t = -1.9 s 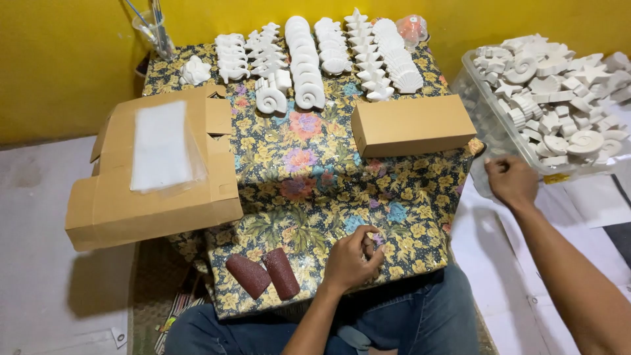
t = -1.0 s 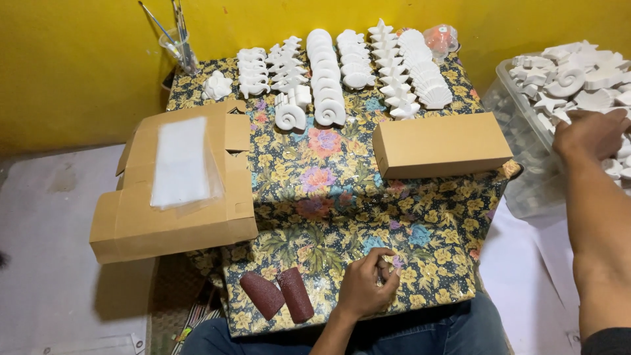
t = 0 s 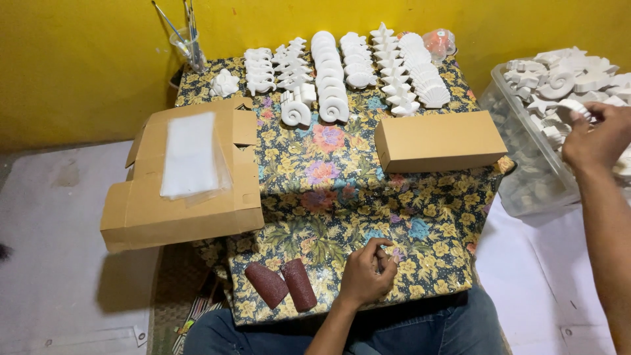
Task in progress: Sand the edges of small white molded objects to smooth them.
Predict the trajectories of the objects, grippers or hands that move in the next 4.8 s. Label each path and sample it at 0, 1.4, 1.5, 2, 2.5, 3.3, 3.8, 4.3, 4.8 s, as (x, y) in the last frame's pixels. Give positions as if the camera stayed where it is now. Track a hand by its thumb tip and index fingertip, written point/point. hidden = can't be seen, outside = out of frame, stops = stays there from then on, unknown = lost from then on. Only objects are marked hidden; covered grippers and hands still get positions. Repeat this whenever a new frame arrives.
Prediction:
white molded scallop shell: (574, 111) (381, 299) (385, 293) (385, 297) (384, 298) (376, 295) (314, 317) (273, 307) (329, 266)
curled maroon sandpaper piece: (299, 284) (299, 284) (299, 284) (299, 284) (299, 284) (299, 284) (299, 284) (300, 269) (401, 244)
left hand: (395, 259)/(392, 247) (370, 327)/(360, 305) (368, 329)/(353, 304) (376, 321)/(349, 275) (344, 296)/(346, 273) (334, 297)/(337, 278) (302, 302)/(318, 280) (275, 309)/(278, 285) (330, 268)/(328, 246)
right hand: (579, 112)/(584, 107) (392, 312)/(382, 266) (398, 311)/(385, 264) (393, 319)/(386, 269) (392, 324)/(391, 274) (381, 317)/(383, 271) (322, 336)/(300, 293) (311, 314)/(294, 270) (435, 247)/(416, 239)

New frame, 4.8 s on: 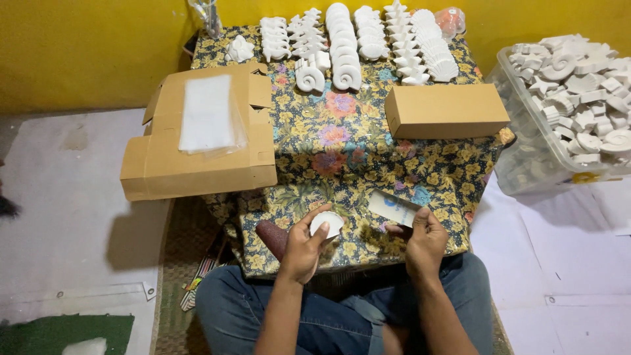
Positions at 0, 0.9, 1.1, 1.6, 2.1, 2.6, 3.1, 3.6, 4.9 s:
white molded scallop shell: (326, 225) (347, 218) (348, 218) (341, 212) (339, 210) (338, 210) (346, 214) stops
curled maroon sandpaper piece: (394, 208) (382, 215) (379, 214) (379, 220) (369, 224) (368, 218) (368, 222) (374, 217) (378, 214)
left hand: (328, 227)/(327, 208) (356, 226)/(344, 200) (356, 228)/(346, 201) (341, 219)/(336, 197) (334, 215)/(331, 196) (337, 218)/(331, 196) (337, 223)/(336, 202) (339, 221)/(340, 199) (349, 225)/(342, 200)
right hand: (425, 211)/(408, 205) (373, 204)/(380, 192) (373, 209)/(387, 187) (371, 213)/(377, 201) (357, 222)/(354, 223) (362, 216)/(371, 216) (355, 222)/(365, 218) (363, 213)/(372, 215) (370, 209)/(379, 212)

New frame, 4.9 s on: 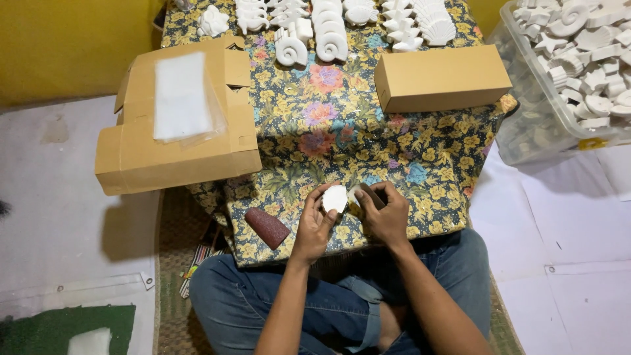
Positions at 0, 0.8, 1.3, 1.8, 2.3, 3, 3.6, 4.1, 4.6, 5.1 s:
right hand: (359, 191)/(368, 194) (349, 203)/(361, 201) (362, 190)/(372, 198) (352, 200)/(365, 198) (361, 192)/(373, 194) (360, 192)/(372, 195) (349, 199)/(362, 197) (353, 198)/(366, 198) (364, 187)/(375, 193) (366, 188)/(374, 195)

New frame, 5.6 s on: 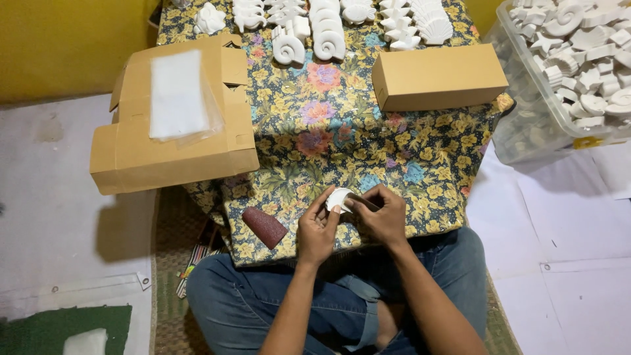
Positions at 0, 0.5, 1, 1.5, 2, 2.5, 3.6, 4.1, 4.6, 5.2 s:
curled maroon sandpaper piece: (361, 201) (362, 202) (367, 198) (373, 193) (370, 194) (375, 192) (367, 200) (363, 203) (367, 201) (372, 193)
left hand: (337, 210)/(331, 187) (336, 210)/(330, 187) (337, 211)/(331, 189) (337, 210)/(330, 187) (337, 211)/(331, 189) (329, 203)/(324, 186) (329, 199)/(322, 182) stops
right hand: (348, 201)/(361, 200) (351, 199)/(364, 201) (359, 192)/(371, 198) (368, 184)/(376, 192) (362, 188)/(374, 194) (367, 189)/(375, 187) (356, 202)/(364, 189) (350, 201)/(356, 197) (357, 201)/(364, 198) (366, 186)/(372, 187)

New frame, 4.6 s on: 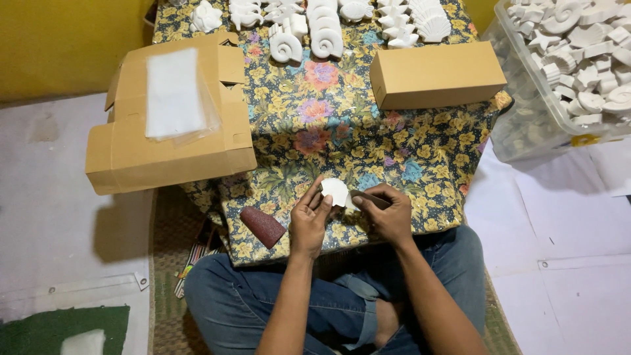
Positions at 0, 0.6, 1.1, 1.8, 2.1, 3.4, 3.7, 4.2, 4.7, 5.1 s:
left hand: (329, 198)/(319, 176) (330, 199)/(320, 176) (335, 200)/(326, 178) (333, 201)/(325, 178) (331, 200)/(324, 177) (332, 200)/(326, 183) stops
right hand: (356, 199)/(363, 196) (365, 184)/(371, 185) (353, 195)/(363, 191) (357, 191)/(365, 190) (355, 197)/(364, 195) (355, 192)/(366, 191) (361, 192)/(371, 191) (363, 186)/(373, 188) (358, 195)/(368, 193) (362, 193)/(374, 192)

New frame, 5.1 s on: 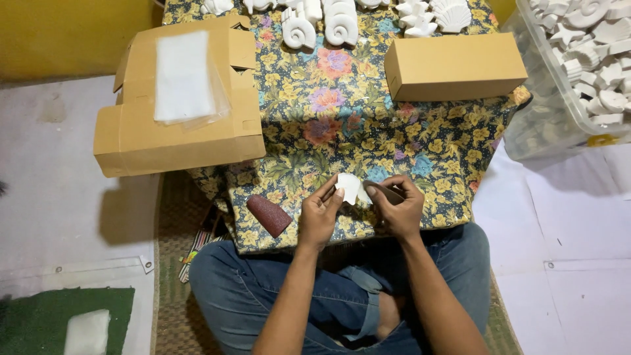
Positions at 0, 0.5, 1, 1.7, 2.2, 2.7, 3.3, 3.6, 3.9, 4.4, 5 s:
curled maroon sandpaper piece: (380, 191) (382, 188) (368, 199) (373, 195) (381, 188) (376, 192) (368, 200) (369, 197) (366, 200) (364, 205) (363, 211)
right hand: (369, 187)/(381, 186) (376, 181)/(388, 184) (362, 197)/(374, 195) (366, 191)/(380, 187) (378, 181)/(388, 183) (368, 185)/(380, 187) (358, 196)/(372, 194) (361, 193)/(374, 191) (357, 195)/(369, 195) (361, 187)/(370, 193) (357, 191)/(367, 200)

